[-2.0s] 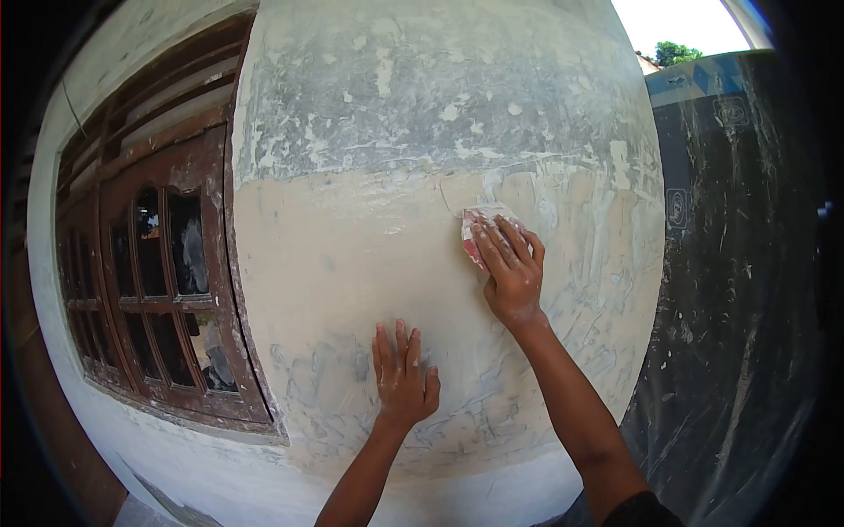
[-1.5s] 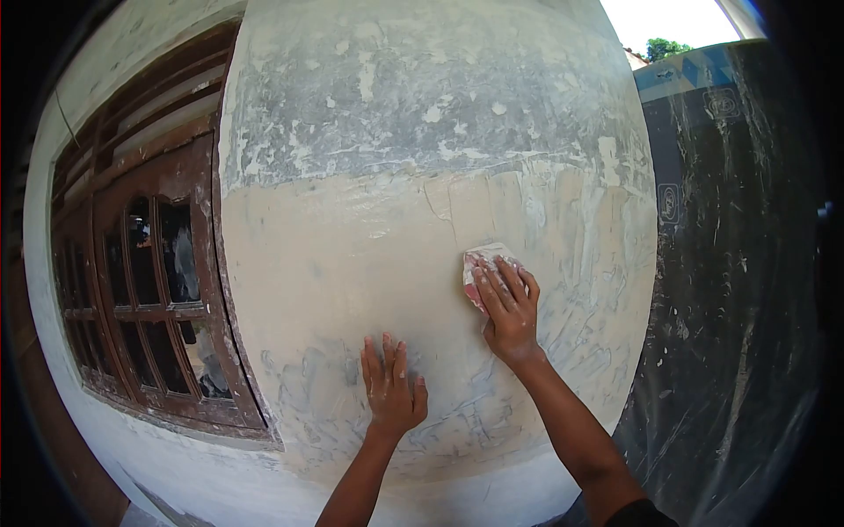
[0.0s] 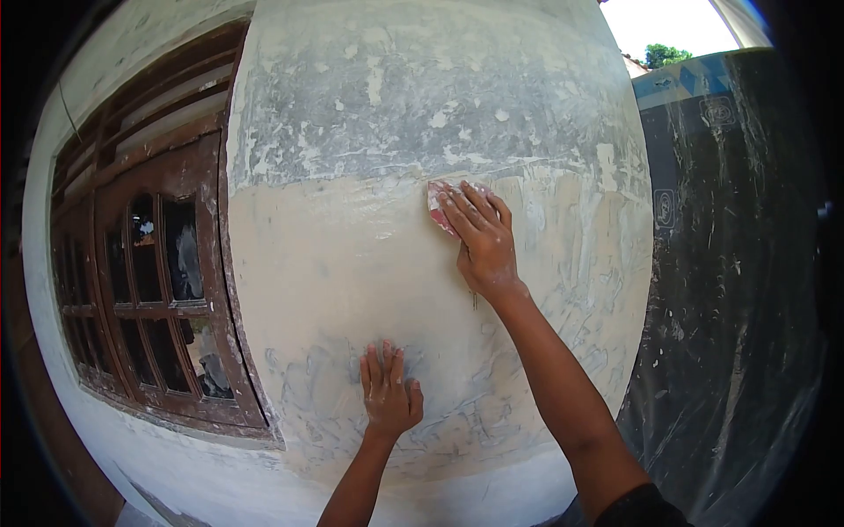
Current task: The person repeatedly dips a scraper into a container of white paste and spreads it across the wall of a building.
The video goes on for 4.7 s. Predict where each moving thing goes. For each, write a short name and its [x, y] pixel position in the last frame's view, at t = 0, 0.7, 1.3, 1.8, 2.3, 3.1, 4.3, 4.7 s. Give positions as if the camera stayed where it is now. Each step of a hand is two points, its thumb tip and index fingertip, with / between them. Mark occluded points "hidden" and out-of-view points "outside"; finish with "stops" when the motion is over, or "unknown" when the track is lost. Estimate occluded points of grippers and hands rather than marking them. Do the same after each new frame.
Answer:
red plastic scraper smeared with paste: [455, 208] [444, 199] [490, 264] [481, 295] [465, 211] [461, 211] [508, 364] [461, 199]
right hand: [471, 234]/[447, 201] [461, 222]/[434, 192] [497, 293]/[479, 262] [486, 321]/[468, 295] [475, 235]/[456, 203] [473, 234]/[450, 201] [508, 390]/[496, 368] [479, 229]/[455, 194]

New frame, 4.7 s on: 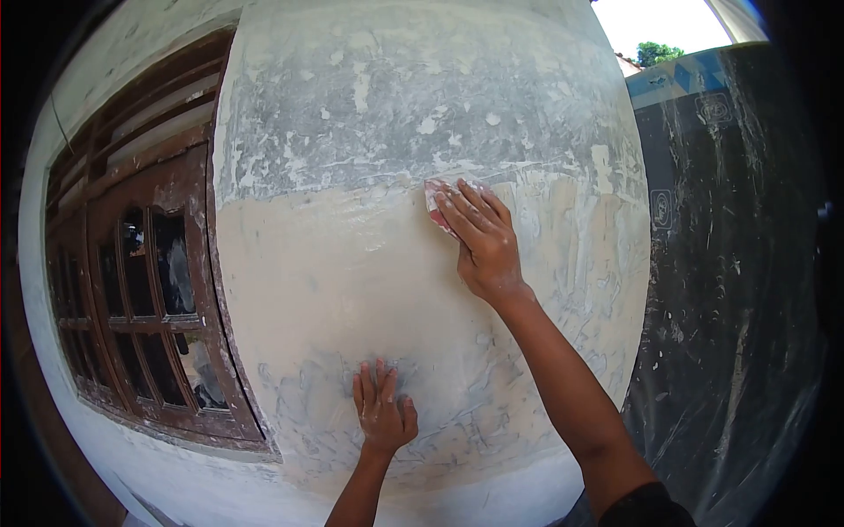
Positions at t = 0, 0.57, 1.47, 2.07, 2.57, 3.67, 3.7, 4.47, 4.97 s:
red plastic scraper smeared with paste: [451, 208] [499, 385] [498, 374] [464, 416] [468, 294] [484, 364] [492, 332] [494, 341] [513, 343]
right hand: [471, 238]/[444, 204] [504, 406]/[487, 391] [504, 404]/[486, 386] [465, 436]/[453, 414] [464, 317]/[453, 287] [491, 393]/[474, 366] [499, 360]/[483, 330] [501, 369]/[485, 349] [523, 368]/[503, 365]

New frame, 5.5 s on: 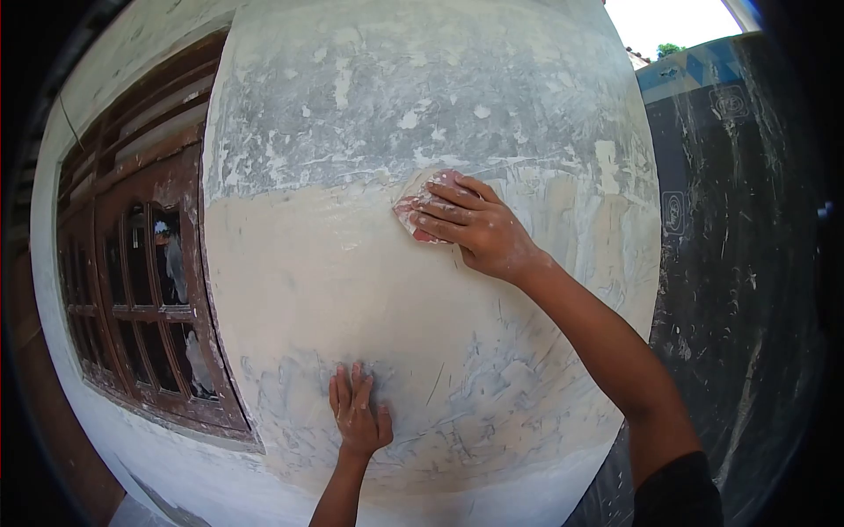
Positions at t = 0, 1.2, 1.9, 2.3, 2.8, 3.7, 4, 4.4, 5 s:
red plastic scraper smeared with paste: [427, 206] [558, 366] [517, 273] [500, 227] [560, 268] [581, 315] [509, 226] [467, 460] [485, 324]
right hand: [454, 233]/[422, 226] [559, 390]/[546, 384] [534, 296]/[504, 287] [517, 250]/[486, 242] [579, 290]/[551, 278] [593, 337]/[572, 320] [526, 267]/[502, 226] [466, 482]/[454, 461] [476, 346]/[470, 314]

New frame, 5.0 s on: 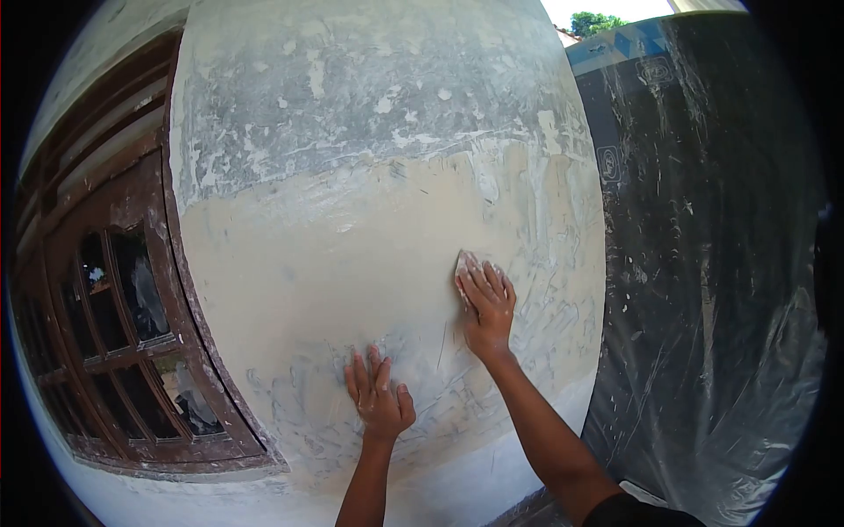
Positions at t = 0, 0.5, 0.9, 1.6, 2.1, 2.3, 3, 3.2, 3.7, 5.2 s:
red plastic scraper smeared with paste: [476, 278] [504, 458] [603, 501] outside outside outside outside stops
left hand: [399, 386]/[385, 359] [433, 431]/[420, 408] [570, 500]/[559, 484] outside stops
right hand: [471, 300]/[462, 271] [516, 458]/[510, 452] [612, 501]/[605, 492] outside outside outside outside outside stops

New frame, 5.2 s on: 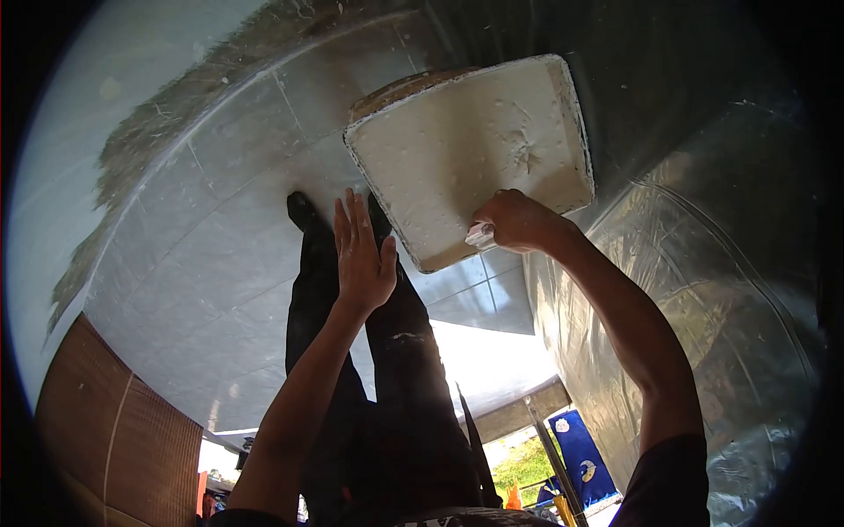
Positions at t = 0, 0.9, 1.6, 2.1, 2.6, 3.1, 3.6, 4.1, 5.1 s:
red plastic scraper smeared with paste: [484, 235] [528, 213] hidden hidden hidden hidden hidden hidden hidden
right hand: [495, 231]/[472, 233] [538, 202]/[523, 186] unknown

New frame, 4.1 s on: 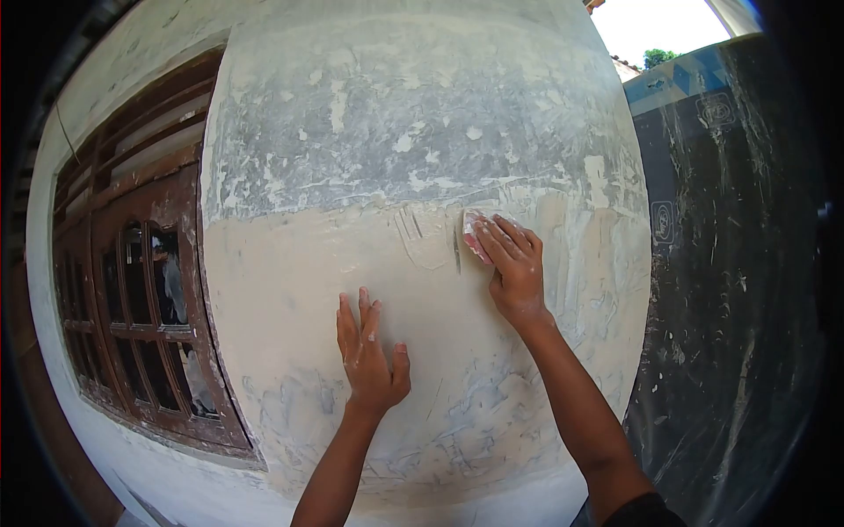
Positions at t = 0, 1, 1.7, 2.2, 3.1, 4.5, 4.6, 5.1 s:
red plastic scraper smeared with paste: [483, 236] [503, 333] [517, 359] [481, 343] [487, 397] [483, 377] [487, 414] [445, 305]
left hand: [396, 342]/[376, 303] [406, 352]/[389, 314] [414, 349]/[394, 313] [406, 352]/[388, 315] [375, 357]/[355, 320] [385, 358]/[366, 320] unknown
right hand: [498, 265]/[480, 229] [512, 357]/[496, 334] [524, 383]/[511, 362] [486, 368]/[468, 346] [497, 419]/[477, 408] [489, 400]/[470, 380] [492, 427]/[473, 410] [454, 332]/[427, 307]

